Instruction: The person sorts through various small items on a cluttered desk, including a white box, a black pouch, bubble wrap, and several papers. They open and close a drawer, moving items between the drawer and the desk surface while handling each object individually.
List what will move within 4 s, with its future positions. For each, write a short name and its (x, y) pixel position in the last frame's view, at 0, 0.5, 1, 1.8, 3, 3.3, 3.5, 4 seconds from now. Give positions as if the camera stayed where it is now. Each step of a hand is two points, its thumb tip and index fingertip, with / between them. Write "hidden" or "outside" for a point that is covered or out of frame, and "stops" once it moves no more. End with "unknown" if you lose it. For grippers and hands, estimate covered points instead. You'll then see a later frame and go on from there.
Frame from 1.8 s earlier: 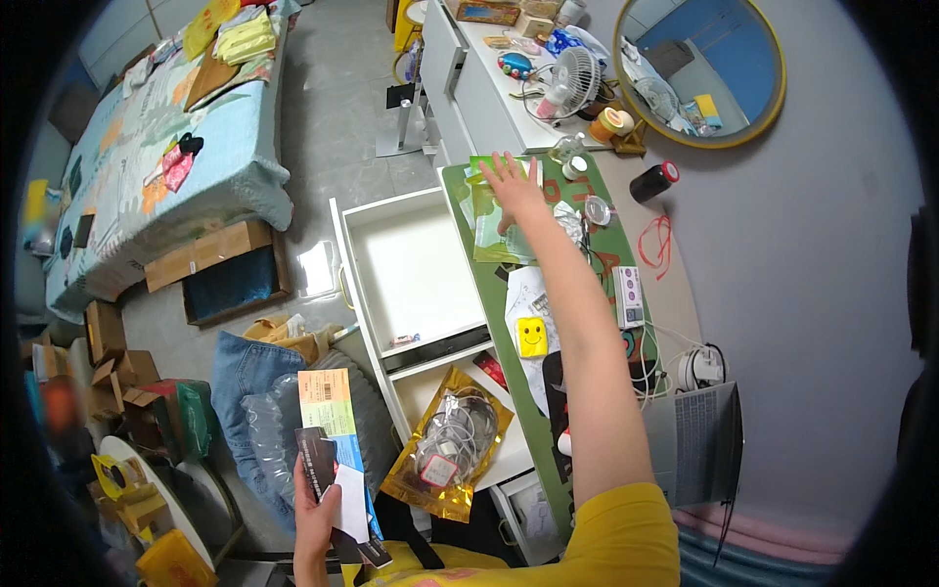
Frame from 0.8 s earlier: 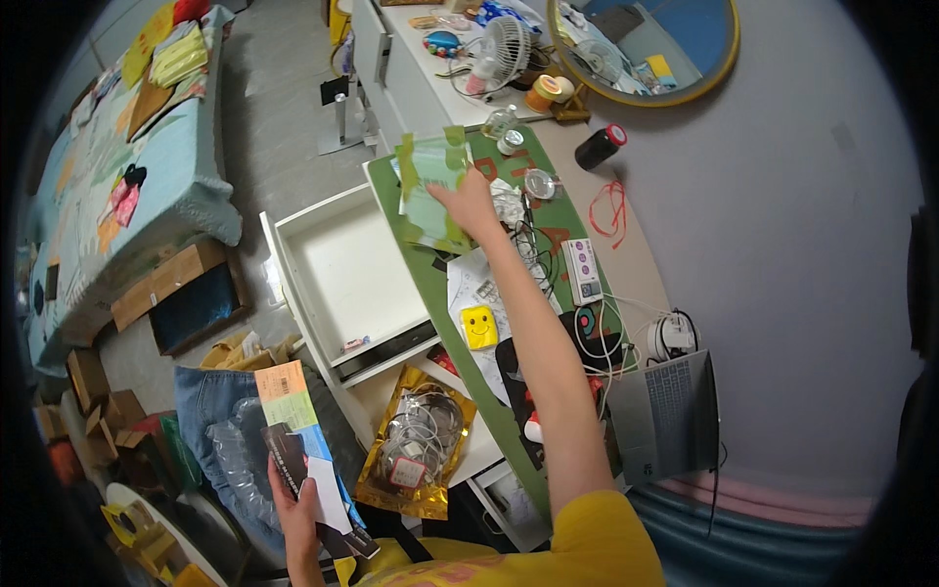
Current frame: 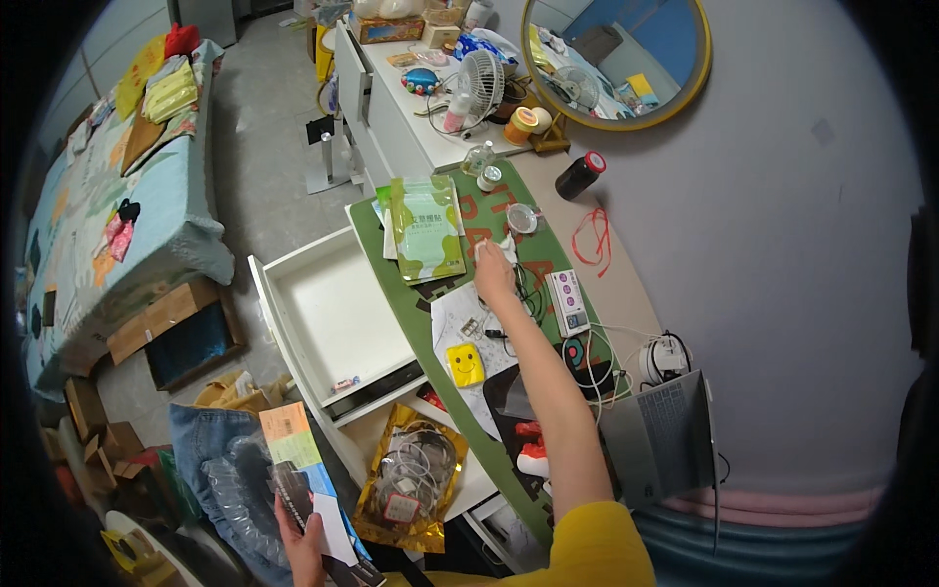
stack of colorful cards and leaflets: (305, 486) (307, 488) (312, 478) (333, 498) (379, 493) (383, 492) (388, 506) (401, 522)
small clear round plastic cup: (521, 219) (524, 213) (443, 220) stops
flat clear zip bag: (514, 396) (514, 396) (514, 396) (514, 396) (471, 506) (480, 526) (431, 554) (401, 538)
left hand: (316, 518)/(281, 488) (317, 521)/(287, 495) (325, 514)/(292, 485) (331, 519)/(300, 488) (380, 507)/(377, 489) (375, 503)/(375, 489) (380, 521)/(382, 506) (395, 525)/(397, 514)
right hand: (478, 260)/(479, 248) (493, 222)/(510, 218) (420, 259)/(425, 245) (527, 483)/(535, 462) (494, 503)/(475, 514) (493, 534)/(483, 529) (449, 565)/(435, 563) (544, 526)/(557, 516)

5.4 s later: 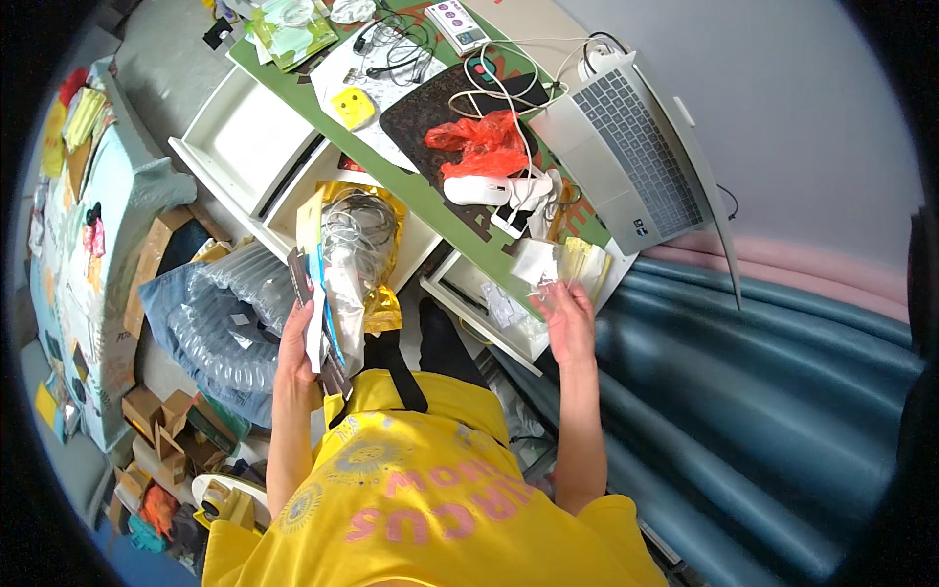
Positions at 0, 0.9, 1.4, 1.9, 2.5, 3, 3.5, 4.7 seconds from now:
stack of colorful cards and leaflets: (318, 301) (280, 309) (292, 311) (309, 281) (321, 325) (295, 351) (306, 362) (416, 338)
flat clear zip bag: (345, 301) (298, 327) (309, 329) (341, 311) (347, 368) (316, 381) (325, 386) (445, 365)
small clear bag with white label: (537, 267) (416, 99) (415, 113) (415, 113) hidden hidden hidden hidden
red plastic bag: (480, 145) (480, 145) (480, 145) (487, 166) (446, 141) stops
white printed instruction sheet: (502, 305) (502, 305) (502, 305) (502, 305) (502, 305) (502, 305) (487, 318) (498, 350)
crinkled clear plastic wrapper: hidden hidden hidden hidden hidden (531, 334) (529, 332) (538, 357)
left hand: (309, 301)/(316, 288) (274, 321)/(288, 311) (288, 319)/(297, 305) (314, 299)/(314, 278) (321, 336)/(340, 303) (297, 377)/(310, 347) (312, 386)/(314, 362) (413, 351)/(408, 322)
right hand: (562, 284)/(560, 279) (418, 130)/(412, 114) (483, 262)/(478, 240) (499, 211)/(508, 207) (485, 202)/(496, 180) (486, 341)/(490, 334) (497, 325)/(536, 339) (516, 363)/(515, 357)

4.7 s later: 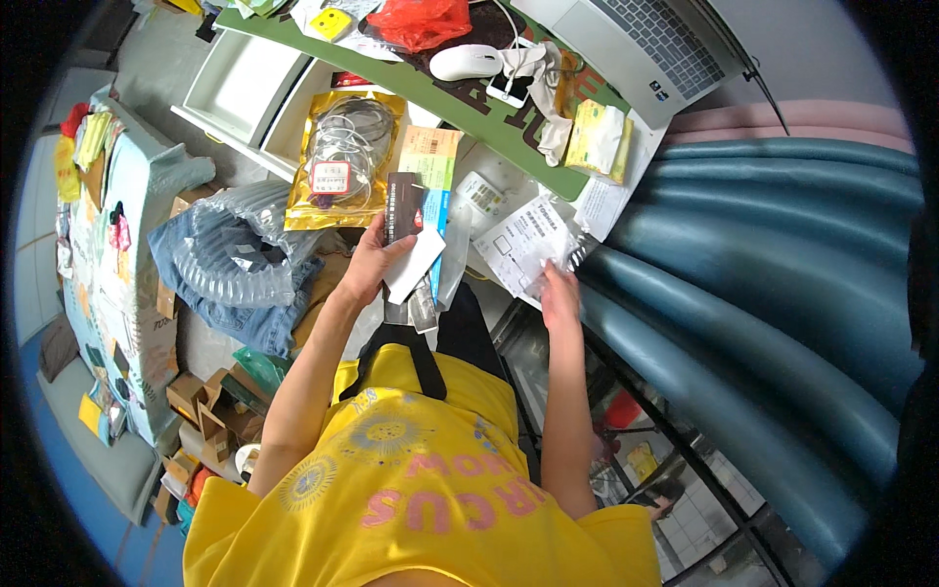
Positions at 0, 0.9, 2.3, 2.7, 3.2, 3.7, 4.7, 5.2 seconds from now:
stack of colorful cards and leaflets: (418, 227) (420, 228) (341, 272) (330, 278) (329, 277) (341, 273) (406, 270) (362, 256)
white printed instruction sheet: (524, 247) (460, 235) (371, 289) (362, 295) (366, 301) (373, 299) (426, 302) (399, 306)
crinkled clear plastic wrapper: (569, 247) (534, 237) (535, 256) (472, 212) (500, 215) (525, 222) (516, 250) (510, 246)
left hand: (415, 241)/(409, 212) (413, 234)/(414, 217) (333, 269)/(347, 256) (325, 278)/(336, 263) (323, 283)/(335, 266) (334, 277)/(344, 263) (392, 288)/(406, 267) (355, 277)/(367, 261)
right hand: (546, 261)/(546, 256) (523, 260)/(522, 254) (557, 268)/(566, 235) (500, 226)/(494, 196) (512, 228)/(523, 210) (533, 233)/(533, 224) (525, 239)/(516, 226) (520, 245)/(514, 240)

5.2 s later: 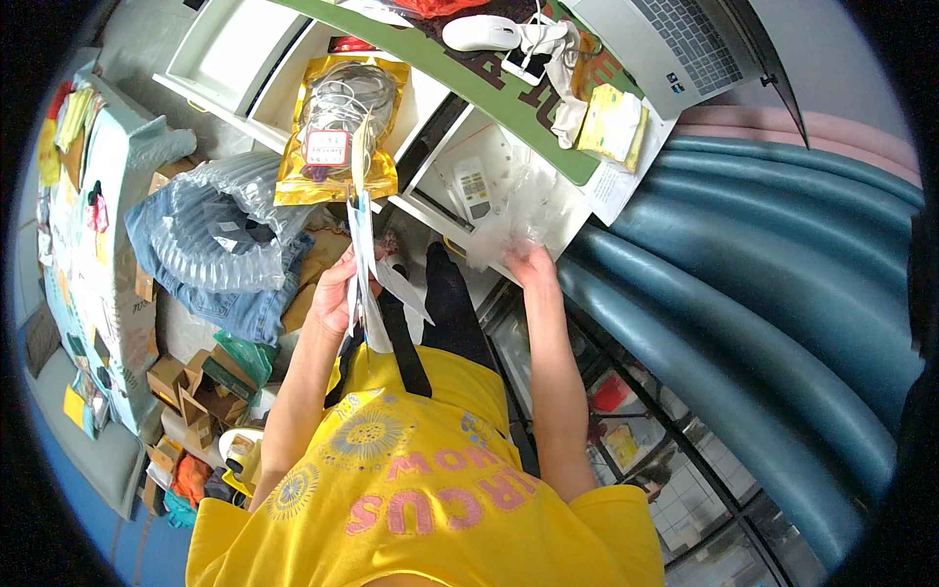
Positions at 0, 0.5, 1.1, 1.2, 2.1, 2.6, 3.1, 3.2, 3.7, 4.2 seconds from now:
stack of colorful cards and leaflets: (361, 235) (417, 243) (348, 220) (328, 170) (434, 250) (453, 302) (420, 305) (411, 304) (408, 290) (398, 283)
flat clear zip bag: hidden hidden (366, 295) (335, 315) hidden hidden (449, 335) (440, 332) (438, 317) (430, 313)
white printed instruction sheet: (402, 291) (460, 252) (405, 279) (373, 287) (474, 265) (501, 318) (527, 204) (519, 207) (516, 219) (512, 230)
crinkled clear plastic wrapper: (514, 227) (515, 239) (570, 246) (562, 241) (520, 227) (519, 276) (546, 168) (541, 164) (546, 182) (543, 195)
left hand: (354, 258)/(366, 240) (413, 251)/(419, 234) (347, 234)/(373, 239) (315, 228)/(355, 238) (423, 257)/(432, 241) (447, 308)/(455, 294) (414, 320)/(421, 302) (406, 321)/(412, 305) (402, 307)/(405, 292) (393, 303)/(396, 286)
right hand: (522, 227)/(515, 220) (520, 244)/(506, 229) (562, 232)/(552, 227) (559, 231)/(550, 226) (479, 255)/(478, 240) (500, 287)/(489, 279) (542, 186)/(558, 189) (534, 182)/(556, 184) (532, 195)/(535, 188) (531, 208)/(531, 200)

